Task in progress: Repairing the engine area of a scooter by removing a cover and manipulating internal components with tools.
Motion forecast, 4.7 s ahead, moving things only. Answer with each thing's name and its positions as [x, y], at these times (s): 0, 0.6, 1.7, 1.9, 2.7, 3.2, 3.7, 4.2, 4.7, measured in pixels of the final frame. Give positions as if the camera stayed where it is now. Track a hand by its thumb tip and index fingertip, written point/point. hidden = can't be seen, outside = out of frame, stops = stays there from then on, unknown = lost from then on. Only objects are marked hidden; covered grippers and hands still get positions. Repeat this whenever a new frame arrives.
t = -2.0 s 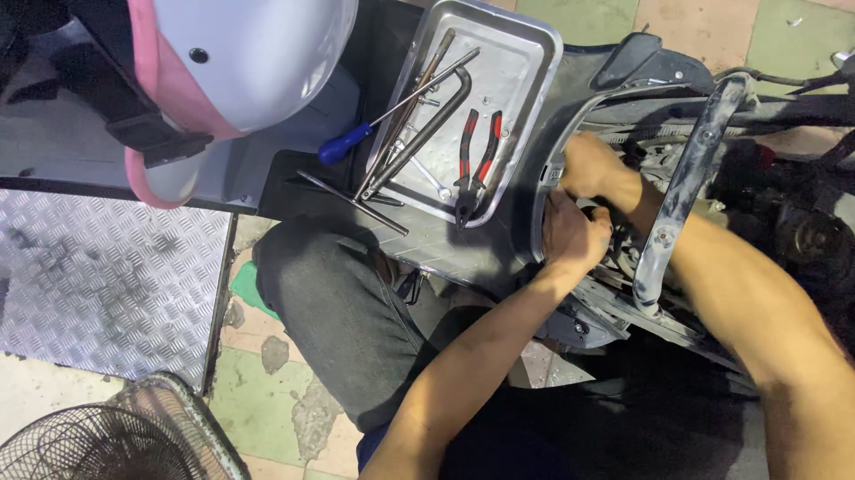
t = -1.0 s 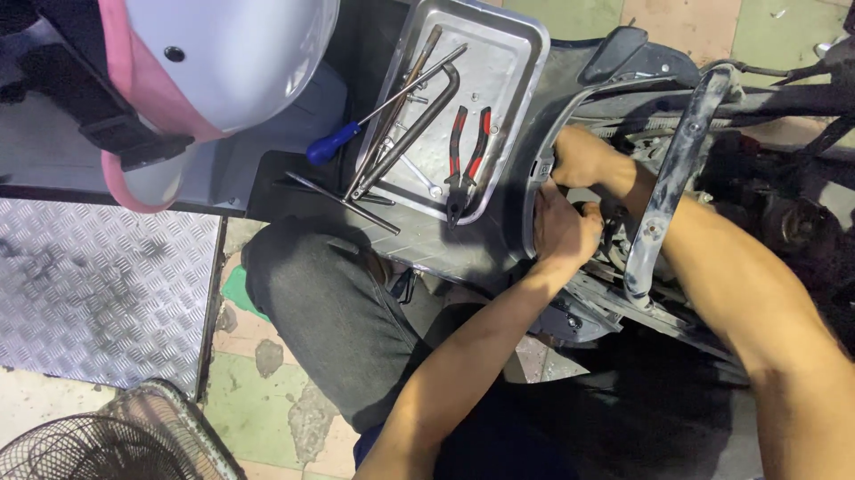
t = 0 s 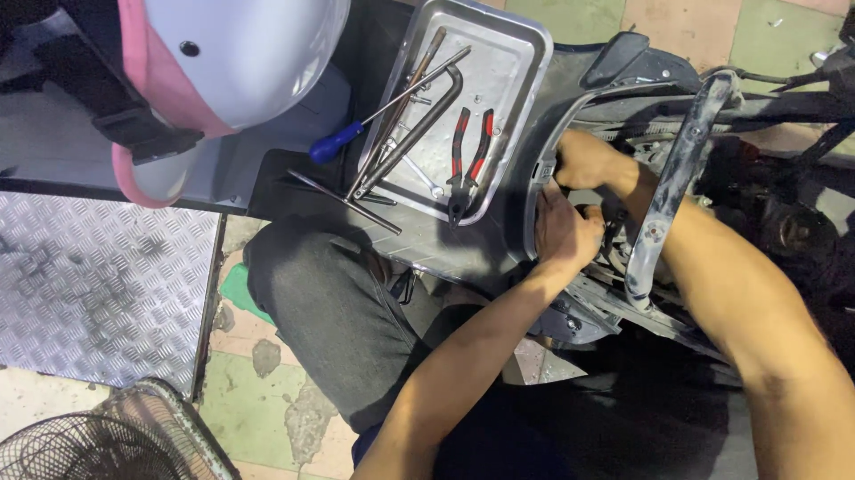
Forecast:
right hand: [538, 173]/[544, 165] [551, 171]/[561, 172] [549, 175]/[549, 160] [538, 174]/[548, 163] [543, 175]/[544, 152] [541, 184]/[558, 170] [532, 179]/[539, 155] [552, 170]/[549, 168] [539, 178]/[537, 157]

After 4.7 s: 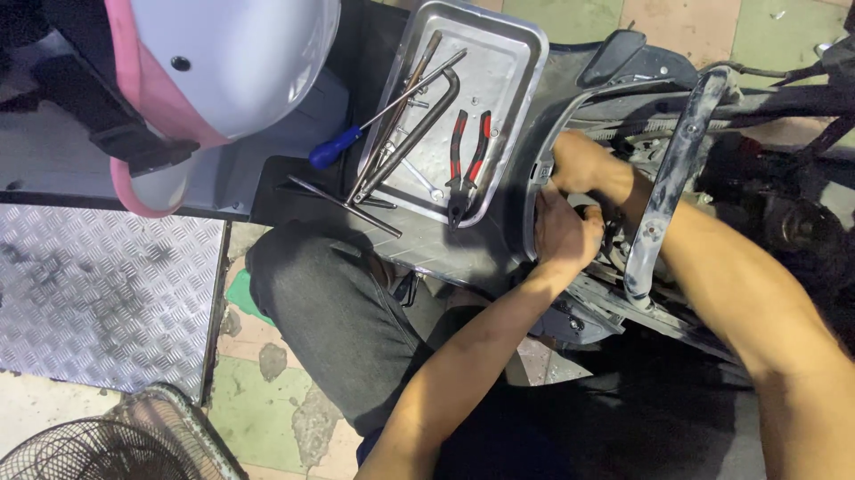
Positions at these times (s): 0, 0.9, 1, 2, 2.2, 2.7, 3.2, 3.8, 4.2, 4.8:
hex key with black sleeve: hidden hidden hidden [592, 146] hidden hidden hidden hidden hidden [694, 302]
left hand: [589, 208]/[552, 183] [593, 207]/[550, 181] [592, 209]/[549, 181] [615, 179]/[582, 164] [646, 150]/[590, 145] [622, 146]/[596, 163] [606, 155]/[595, 153] [610, 148]/[595, 153] [627, 167]/[619, 166] [601, 157]/[587, 154]
right hand: [538, 178]/[536, 156] [548, 178]/[548, 167] [547, 177]/[543, 165] [590, 160]/[615, 150] [612, 176]/[616, 151] [654, 153]/[691, 114] [654, 133]/[690, 116] [649, 179]/[652, 174] [627, 172]/[643, 165] [700, 324]/[690, 282]

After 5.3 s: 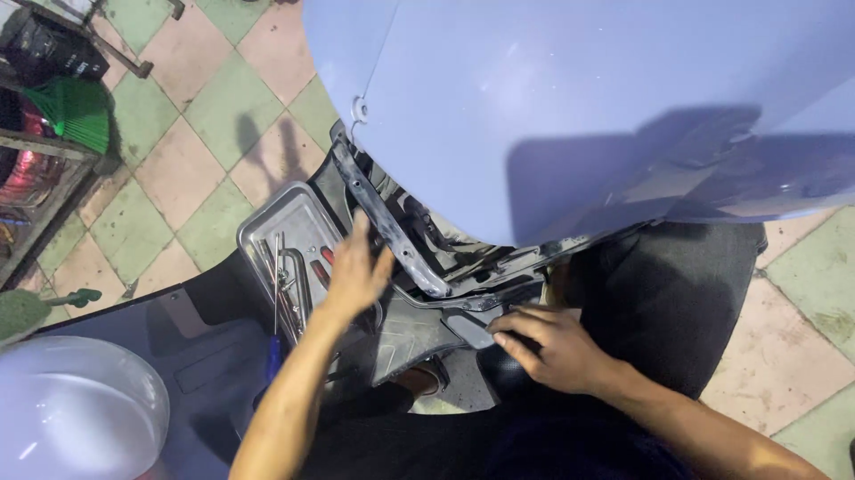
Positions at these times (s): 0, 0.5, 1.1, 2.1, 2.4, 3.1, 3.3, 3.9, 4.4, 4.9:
L-shaped socket wrench: [302, 287] [302, 287] [302, 287] [284, 281] [271, 295] outside outside outside outside [341, 247]
hex key with black sleeve: [514, 337] [494, 350] [479, 350] [453, 350] [463, 342] [479, 362] [457, 366] [395, 378] [410, 301] hidden
left hand: [394, 250]/[374, 213] [440, 250]/[430, 263] [451, 252]/[440, 251] [314, 306]/[295, 300] [295, 302]/[275, 307] [437, 454]/outside [442, 459]/outside [414, 415]/[392, 403] [412, 329]/[408, 323] [412, 265]/[413, 278]
right hand: [494, 337]/[488, 331] [474, 348]/[467, 343] [460, 349]/[454, 345] [430, 340]/[426, 361] [457, 349]/[447, 340] [465, 379]/[462, 355] [438, 384]/[424, 354] [404, 395]/[403, 370] outside/[298, 460] [250, 186]/[258, 199]

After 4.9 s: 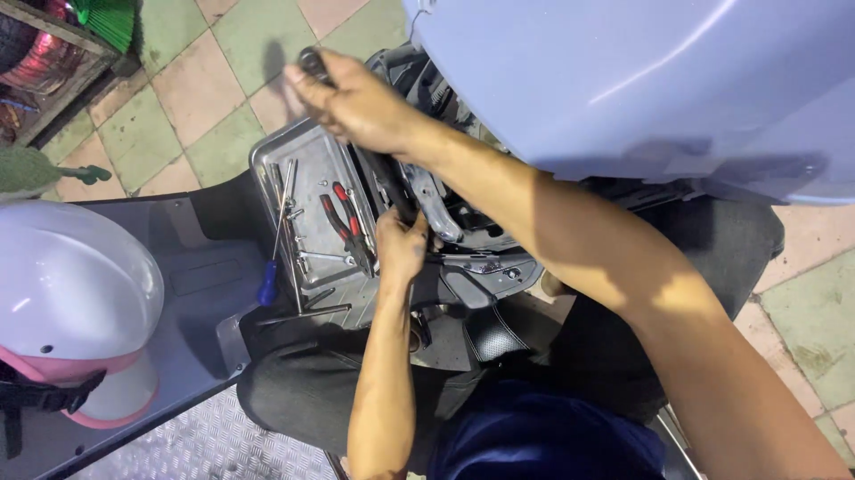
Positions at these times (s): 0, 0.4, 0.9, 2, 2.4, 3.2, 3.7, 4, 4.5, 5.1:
L-shaped socket wrench: [370, 157] [380, 140] [377, 141] [388, 148] [392, 169] [392, 178] [313, 112] [334, 90] [347, 79] [357, 112]
left hand: [425, 210]/[424, 223] [426, 220]/[421, 202] [422, 222]/[426, 231] [427, 220]/[435, 207] [433, 222]/[438, 217] [419, 254]/[410, 246] [405, 222]/[393, 215] [398, 150]/[398, 159] [403, 142]/[400, 160] [408, 152]/[396, 143]
right hand: [289, 77]/[293, 96] [325, 59]/[324, 73] [303, 49]/[333, 20] [313, 17]/[309, 42] [310, 52]/[305, 83] [355, 138]/[374, 184] [247, 76]/[278, 124] outside outside outside/[291, 12]

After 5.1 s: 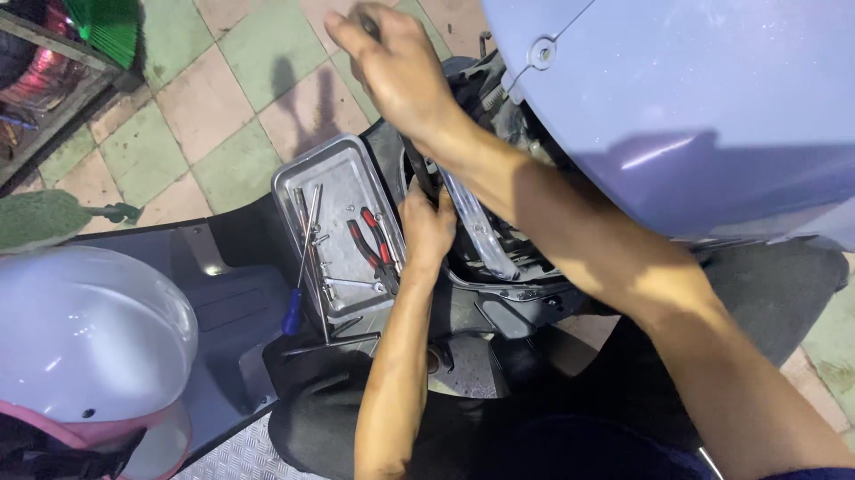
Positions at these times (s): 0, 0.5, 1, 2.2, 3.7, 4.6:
L-shaped socket wrench: [410, 149] [421, 129] [446, 174] [431, 207] hidden [492, 317]
left hand: [447, 182]/[432, 171] [448, 192]/[434, 178] [443, 195]/[435, 189] [446, 241]/[432, 220] [433, 218]/[419, 201] [480, 304]/[475, 284]
right hand: [333, 19]/[356, 52] [391, 113]/[405, 148] [403, 154]/[413, 173] [393, 137]/[399, 150] [389, 164]/[384, 148] [508, 359]/[500, 348]

